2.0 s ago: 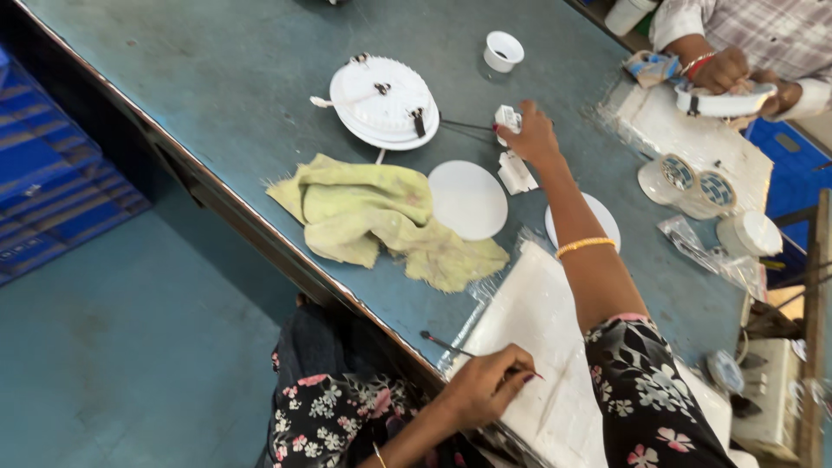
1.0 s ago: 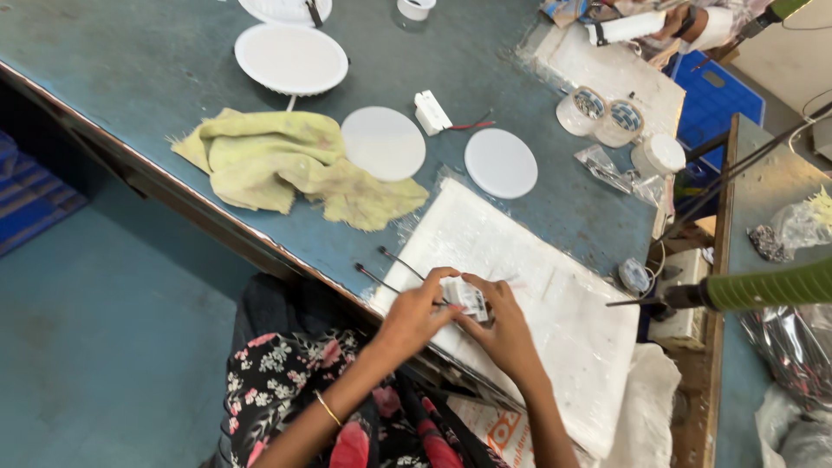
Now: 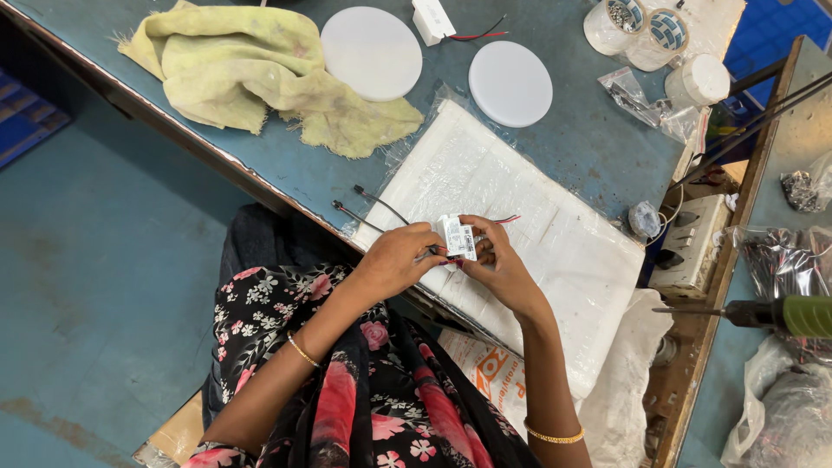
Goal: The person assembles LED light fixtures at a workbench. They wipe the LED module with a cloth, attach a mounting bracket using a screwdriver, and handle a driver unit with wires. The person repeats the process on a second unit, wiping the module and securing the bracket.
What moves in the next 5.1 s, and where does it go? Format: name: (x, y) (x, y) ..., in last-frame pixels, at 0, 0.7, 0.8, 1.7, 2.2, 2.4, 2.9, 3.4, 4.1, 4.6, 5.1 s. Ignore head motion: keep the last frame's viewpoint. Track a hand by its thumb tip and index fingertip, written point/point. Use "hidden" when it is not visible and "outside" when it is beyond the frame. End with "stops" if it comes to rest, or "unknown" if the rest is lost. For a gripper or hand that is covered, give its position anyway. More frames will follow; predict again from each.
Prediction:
white labelled LED driver with red and black wires: (458, 237) (455, 239) (457, 239) (468, 220) (471, 215) (472, 218) (463, 230) (461, 237) (461, 244) (454, 237) (442, 165)
short black connector cable: (373, 226) (378, 227) (376, 231) (391, 214) (392, 214) (392, 216) (373, 217) (374, 230) (374, 239) (380, 215) (362, 212)
short black connector cable: (387, 207) (391, 212) (391, 211) (402, 187) (396, 187) (400, 187) (390, 194) (390, 205) (392, 215) (389, 213) (367, 227)
left hand: (444, 261)/(439, 251) (444, 267)/(441, 254) (445, 271)/(438, 259) (467, 250)/(453, 237) (467, 241)/(452, 232) (470, 246)/(454, 239) (450, 258)/(447, 247) (448, 269)/(443, 260) (451, 278)/(442, 272) (414, 219)/(423, 213) (353, 177)/(363, 195)
right hand: (459, 265)/(460, 222) (458, 266)/(461, 225) (459, 264)/(462, 224) (471, 238)/(474, 201) (474, 232)/(477, 199) (473, 233)/(480, 201) (467, 253)/(469, 219) (468, 261)/(469, 224) (471, 267)/(470, 233) (443, 258)/(461, 220) (354, 265)/(355, 235)

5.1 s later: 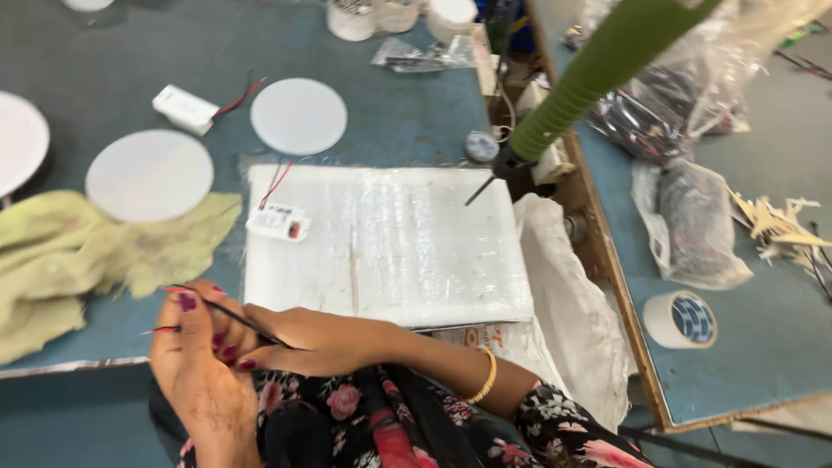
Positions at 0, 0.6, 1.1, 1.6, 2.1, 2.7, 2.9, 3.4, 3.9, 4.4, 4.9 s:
short black connector cable: (231, 315) (629, 90) outside hidden hidden hidden hidden hidden hidden hidden hidden
short black connector cable: (247, 322) (634, 103) outside hidden hidden hidden hidden hidden hidden hidden hidden
left hand: (192, 295)/(219, 300) (410, 268)/(399, 247) (427, 276)/(430, 264) unknown
right hand: (259, 362)/(248, 334) outside outside outside outside (675, 65)/(671, 68) (679, 92)/(674, 95) (685, 110)/(689, 115) (675, 76)/(677, 79) (569, 349)/(538, 336) outside

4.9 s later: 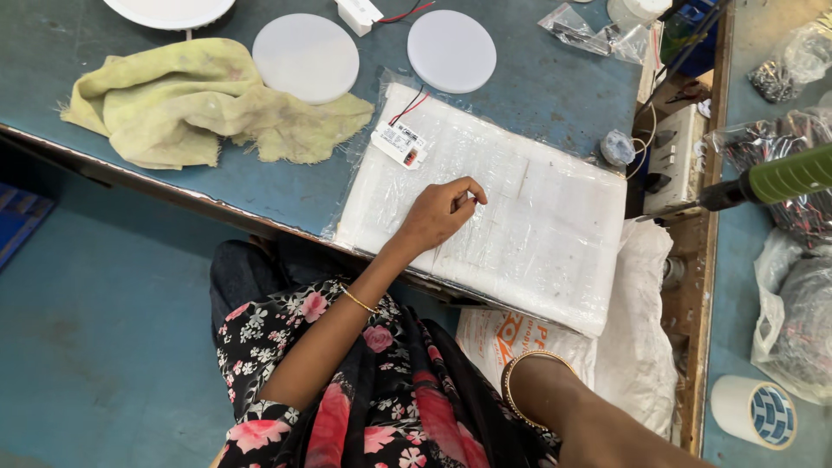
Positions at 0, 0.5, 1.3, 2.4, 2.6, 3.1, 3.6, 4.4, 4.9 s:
white labelled LED driver with red and black wires: (399, 143) (399, 143) (395, 132) (357, 80) (347, 68) stops
larger translucent white diffuser disc: (306, 58) (306, 58) (307, 52) (326, 73) (389, 132) (396, 143) (392, 152) (362, 120) (361, 119)
left hand: (472, 205)/(479, 205) (475, 203)/(481, 203) (361, 77)/(297, 18) (255, 47)/(270, 57) (328, 106)/(337, 97) (344, 118)/(351, 106) (340, 123)/(348, 114) (327, 139)/(319, 118) (345, 151)/(331, 137)
right hand: outside outside/(581, 458) (394, 153)/(412, 130) (429, 103)/(404, 110) (458, 90)/(423, 100) (439, 119)/(429, 121) (420, 128)/(410, 134) (443, 121)/(431, 65) (382, 175)/(404, 83)

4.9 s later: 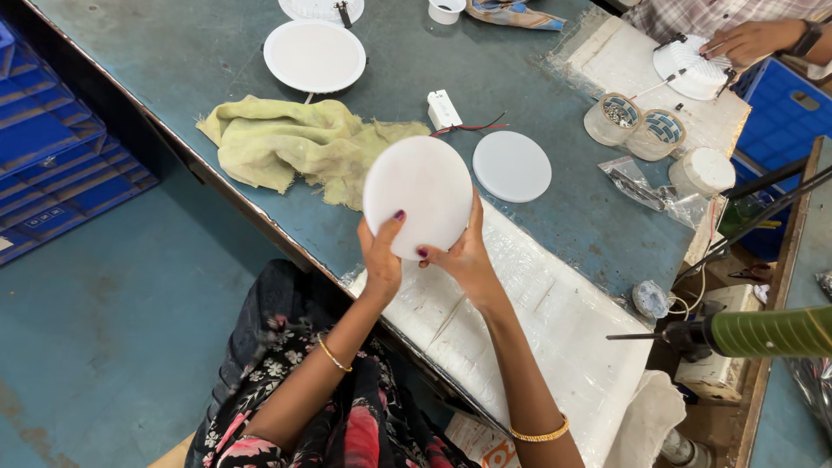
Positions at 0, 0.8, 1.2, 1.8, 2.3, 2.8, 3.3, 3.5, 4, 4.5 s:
larger translucent white diffuser disc: (417, 198) (431, 203) (433, 201) (390, 183) (373, 160) (414, 136) (420, 147) stops
round white housing with LED module: (692, 66) (692, 66) (692, 66) (692, 66) (692, 66) (692, 66) (594, 188) (591, 185) (486, 243) (493, 275)
yellow-green cloth: (296, 146) (296, 146) (296, 146) (296, 146) (296, 146) (296, 146) (296, 146) (296, 146) (312, 149) (402, 291)
left hand: (396, 219)/(390, 204) (420, 225)/(418, 213) (425, 215)/(430, 204) (375, 187)/(360, 169) (369, 153)/(319, 109) (499, 151)/(481, 149) (512, 140)/(518, 134) (436, 128)/(434, 101) (310, 134)/(301, 124) (397, 279)/(401, 256)
right hand: (419, 250)/(465, 181) (423, 251)/(462, 185) (430, 250)/(460, 186) (439, 232)/(452, 198) (464, 228)/(463, 216) (527, 218)/(527, 210) (571, 228)/(584, 224) (576, 220)/(581, 217) (510, 301)/(510, 287) (437, 370)/(476, 294)

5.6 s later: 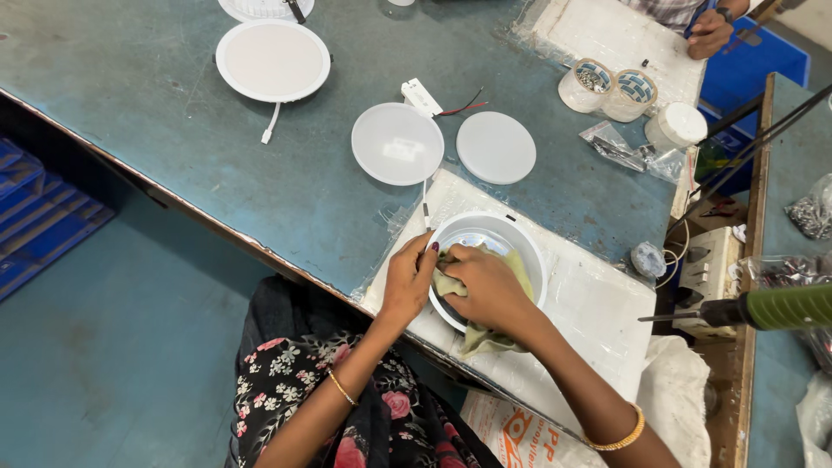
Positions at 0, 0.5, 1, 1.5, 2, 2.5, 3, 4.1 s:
round white housing with LED module: (487, 269) (486, 276) (486, 276) (487, 274) (489, 276) (489, 283) (488, 283) (414, 284)
yellow-green cloth: (491, 292) (485, 287) (490, 285) (488, 292) (491, 291) (533, 240) (539, 297) (597, 219)
left hand: (434, 247)/(438, 229) (433, 251)/(437, 233) (434, 252)/(437, 235) (436, 253)/(439, 235) (438, 254)/(440, 237) (441, 257)/(445, 238) (440, 257)/(443, 240) (441, 279)/(414, 231)
right hand: (449, 295)/(446, 274) (449, 281)/(450, 261) (457, 282)/(448, 258) (458, 284)/(454, 260) (461, 279)/(456, 256) (504, 263)/(489, 257) (502, 306)/(518, 297) (609, 243)/(619, 213)

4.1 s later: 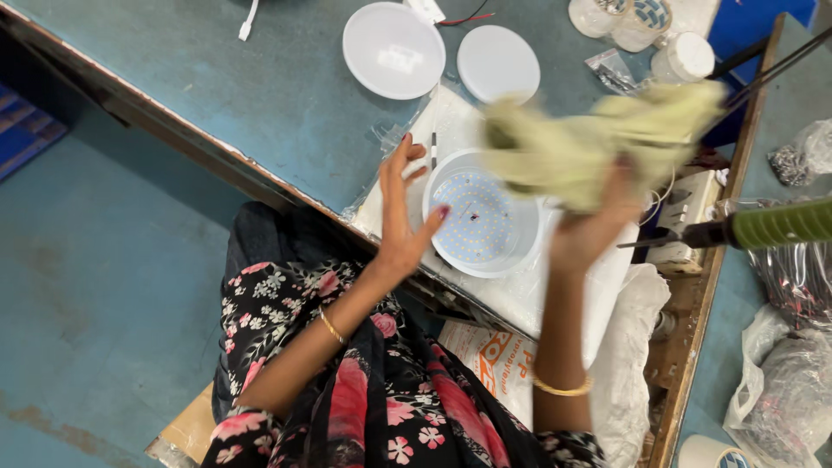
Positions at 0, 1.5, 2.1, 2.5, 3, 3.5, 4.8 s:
smaller white diffuser disc: (498, 64) (498, 64) (498, 64) outside outside (439, 87) (426, 294)
round white housing with LED module: (484, 213) (484, 213) (484, 213) (484, 213) (484, 213) (484, 213) (440, 203)
yellow-green cloth: (598, 146) outside stops
left hand: (437, 200)/(412, 147) (466, 87)/(473, 74) (477, 91)/(476, 26) (479, 69)/outside (514, 45)/outside (423, 85)/(489, 104) (435, 196)/(430, 179)
right hand: (607, 171)/(620, 141) (534, 259)/(527, 250) (508, 260)/(501, 250) (480, 262)/(473, 252) (486, 260)/(480, 251) (454, 235)/(492, 220) (488, 344)/(484, 327)

